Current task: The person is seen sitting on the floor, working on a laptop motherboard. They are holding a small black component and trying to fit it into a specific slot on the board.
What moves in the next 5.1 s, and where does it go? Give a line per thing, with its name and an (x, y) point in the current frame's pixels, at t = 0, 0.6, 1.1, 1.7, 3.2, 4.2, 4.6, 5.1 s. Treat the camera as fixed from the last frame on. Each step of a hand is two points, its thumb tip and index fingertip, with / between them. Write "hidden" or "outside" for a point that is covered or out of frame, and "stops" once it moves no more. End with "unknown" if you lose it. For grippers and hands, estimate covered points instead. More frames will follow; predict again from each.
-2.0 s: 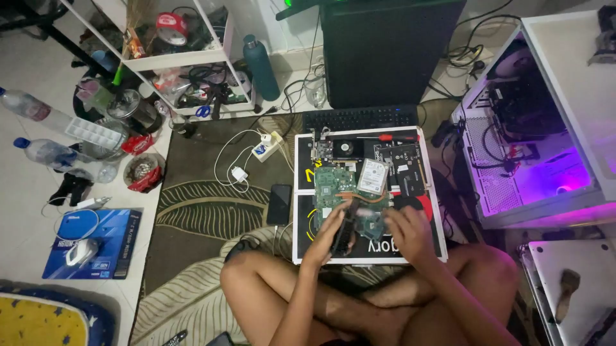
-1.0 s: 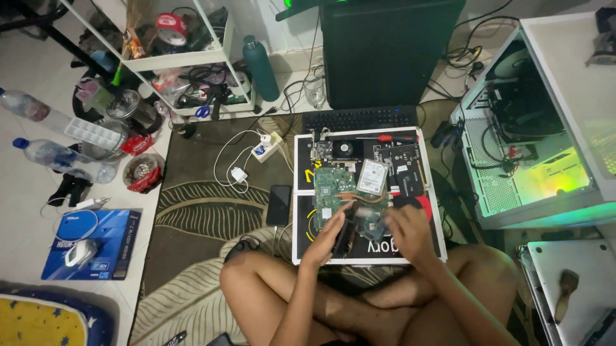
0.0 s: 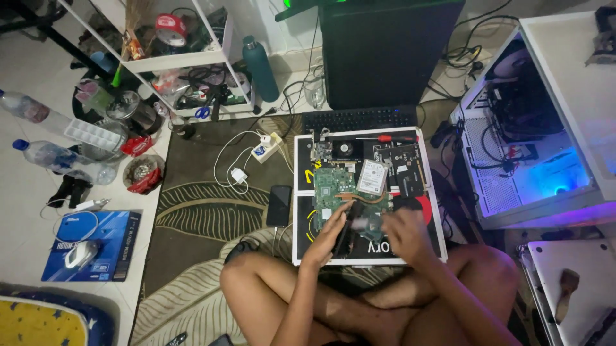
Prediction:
small toothbrush: (372, 224) (370, 228) (368, 232) (362, 243) (362, 242) (369, 230) (381, 214) (368, 234)
left hand: (341, 213)/(349, 202) (342, 212)/(350, 199) (341, 213)/(351, 202) (343, 215)/(356, 207) (346, 209)/(357, 216) (352, 211)/(358, 206) (343, 215)/(359, 212) (343, 209)/(360, 206)
right hand: (380, 225)/(382, 219) (379, 228)/(380, 221) (378, 233)/(377, 224) (371, 241)/(367, 232) (371, 242)/(369, 233) (377, 229)/(380, 225) (390, 220)/(391, 212) (378, 241)/(379, 234)

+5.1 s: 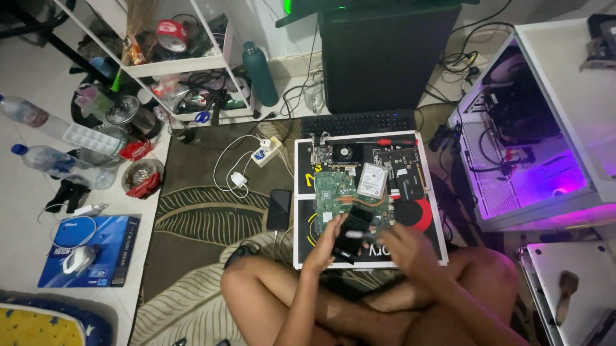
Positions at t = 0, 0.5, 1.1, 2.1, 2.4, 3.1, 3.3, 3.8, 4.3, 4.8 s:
small toothbrush: (370, 235) (377, 224) (382, 218) (377, 225) (387, 224) (380, 220) (378, 222) (363, 240) (383, 209) (361, 245)
left hand: (345, 211)/(362, 207) (349, 220)/(363, 216) (341, 211)/(367, 215) (344, 219)/(352, 209) (360, 213)/(362, 206) (354, 212)/(357, 208) (346, 212)/(355, 212) (350, 216)/(357, 214) stops
right hand: (380, 243)/(381, 235) (391, 236)/(389, 228) (398, 232)/(395, 225) (393, 229)/(392, 224) (400, 224)/(401, 222) (393, 222)/(398, 220) (391, 223)/(398, 225) (374, 241)/(380, 237) (396, 211)/(402, 209) (368, 244)/(376, 238)

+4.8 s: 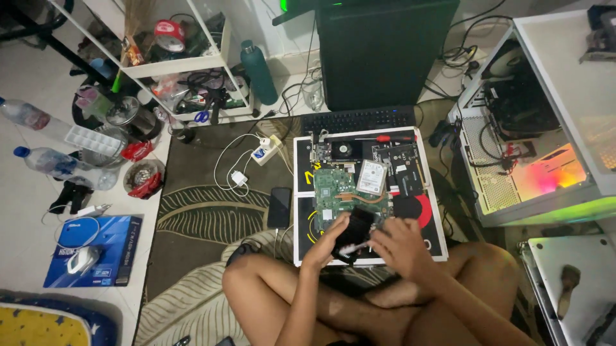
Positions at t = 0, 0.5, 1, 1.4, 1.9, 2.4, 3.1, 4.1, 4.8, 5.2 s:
black finned heatsink: (353, 235) (352, 231) (354, 231) (353, 233) (350, 236) (340, 235) (346, 235) (344, 236) (349, 232) (352, 225)
small toothbrush: (360, 245) (378, 209) (360, 238) (374, 217) (391, 203) (361, 244) (375, 217) (370, 234) (357, 256) (364, 243)
left hand: (351, 218)/(359, 214) (351, 214)/(360, 208) (350, 217)/(357, 213) (351, 215)/(357, 210) (342, 217)/(363, 227) (330, 211)/(355, 219) (341, 211)/(355, 207) (344, 214)/(357, 211) (349, 211)/(354, 204) (337, 213)/(336, 199)
right hand: (367, 244)/(376, 238) (389, 210)/(397, 211) (368, 237)/(377, 233) (379, 217)/(389, 217) (401, 205)/(407, 204) (371, 244)/(374, 239) (381, 216)/(391, 220) (372, 236)/(383, 235) (357, 254)/(371, 251) (356, 253)/(368, 230)

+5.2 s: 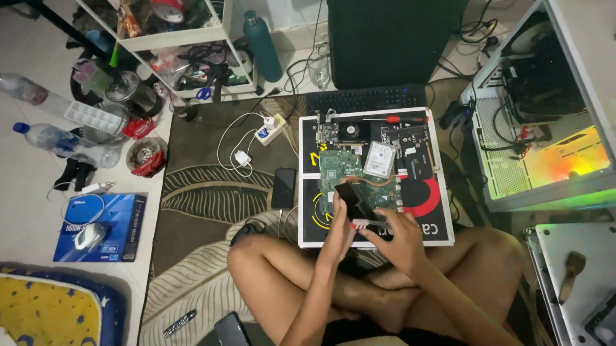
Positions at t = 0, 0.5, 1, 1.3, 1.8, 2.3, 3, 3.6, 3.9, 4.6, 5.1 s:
black finned heatsink: (358, 206) (375, 207) (371, 217) (371, 217) (372, 216) (374, 217) (372, 217) (371, 218) (373, 215) (369, 211) (362, 209)
small toothbrush: (371, 223) (384, 237) (375, 245) (375, 247) (378, 245) (379, 246) (378, 248) (378, 248) (380, 246) (386, 224) (390, 210)
left hand: (343, 193)/(343, 178) (274, 184)/(285, 180) (291, 193)/(265, 182) (295, 188)/(271, 178) (260, 175)/(265, 184) (266, 184)/(268, 189) (273, 186)/(269, 188) (295, 189)/(272, 178) (295, 187)/(270, 178) (374, 216)/(370, 204) (353, 199)/(352, 201)
right hand: (362, 233)/(374, 210) (381, 224)/(391, 210) (374, 226)/(382, 212) (374, 227)/(382, 213) (376, 225)/(385, 212) (378, 228)/(387, 214) (376, 229)/(386, 215) (377, 229)/(386, 216) (380, 227)/(388, 213) (386, 229)/(388, 215) (403, 215)/(406, 210)

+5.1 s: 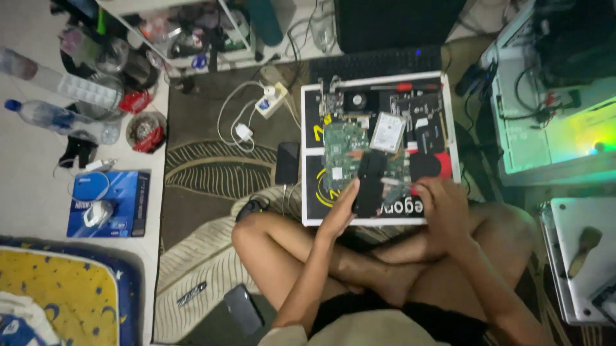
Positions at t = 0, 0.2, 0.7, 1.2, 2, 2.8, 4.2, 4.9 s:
black finned heatsink: (370, 184) (372, 184) (373, 179) (371, 173) (372, 173) (365, 173) (374, 171) (366, 169)
small toothbrush: (399, 184) (386, 212) (389, 172) (389, 168) (390, 163) (386, 172) (378, 186) (390, 164)
left hand: (360, 174)/(360, 174) (367, 169)/(368, 174) (363, 171)/(383, 177) (358, 165)/(379, 171) (359, 166)/(381, 167) (353, 158)/(377, 174) (359, 164)/(380, 168) (351, 158)/(373, 170)
right hand: (414, 189)/(417, 184) (389, 213)/(396, 204) (407, 186)/(403, 175) (410, 187)/(403, 175) (411, 177)/(404, 165) (410, 178)/(398, 168) (384, 185)/(404, 194) (413, 171)/(401, 162)

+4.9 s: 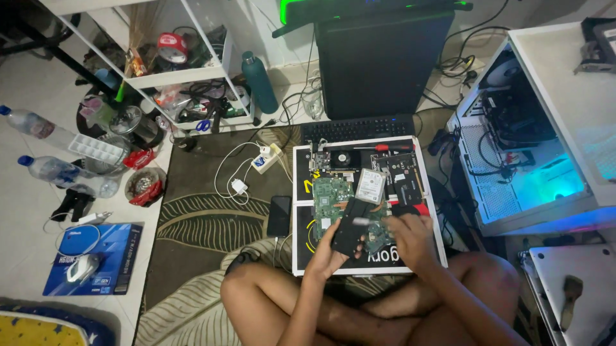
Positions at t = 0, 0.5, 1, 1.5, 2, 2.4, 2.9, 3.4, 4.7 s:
black finned heatsink: (351, 227) (351, 229) (351, 227) (355, 229) (357, 233) (357, 236) (355, 240) (356, 237) (358, 242)
small toothbrush: (373, 222) (365, 241) (360, 257) (372, 226) (370, 231) (386, 211) (374, 239) (364, 255) (378, 224)
left hand: (337, 217)/(358, 228) (336, 215)/(356, 229) (335, 218)/(357, 229) (339, 219)/(361, 229) (344, 224)/(363, 234) (342, 223)/(364, 233) (345, 235)/(356, 226) (347, 228)/(354, 219) (352, 232)/(357, 222)
right hand: (394, 228)/(383, 220) (391, 244)/(378, 234) (380, 250)/(368, 248) (389, 232)/(382, 225) (388, 235)/(380, 228) (406, 223)/(398, 213) (383, 240)/(385, 233) (377, 252)/(373, 243) (392, 231)/(393, 223)

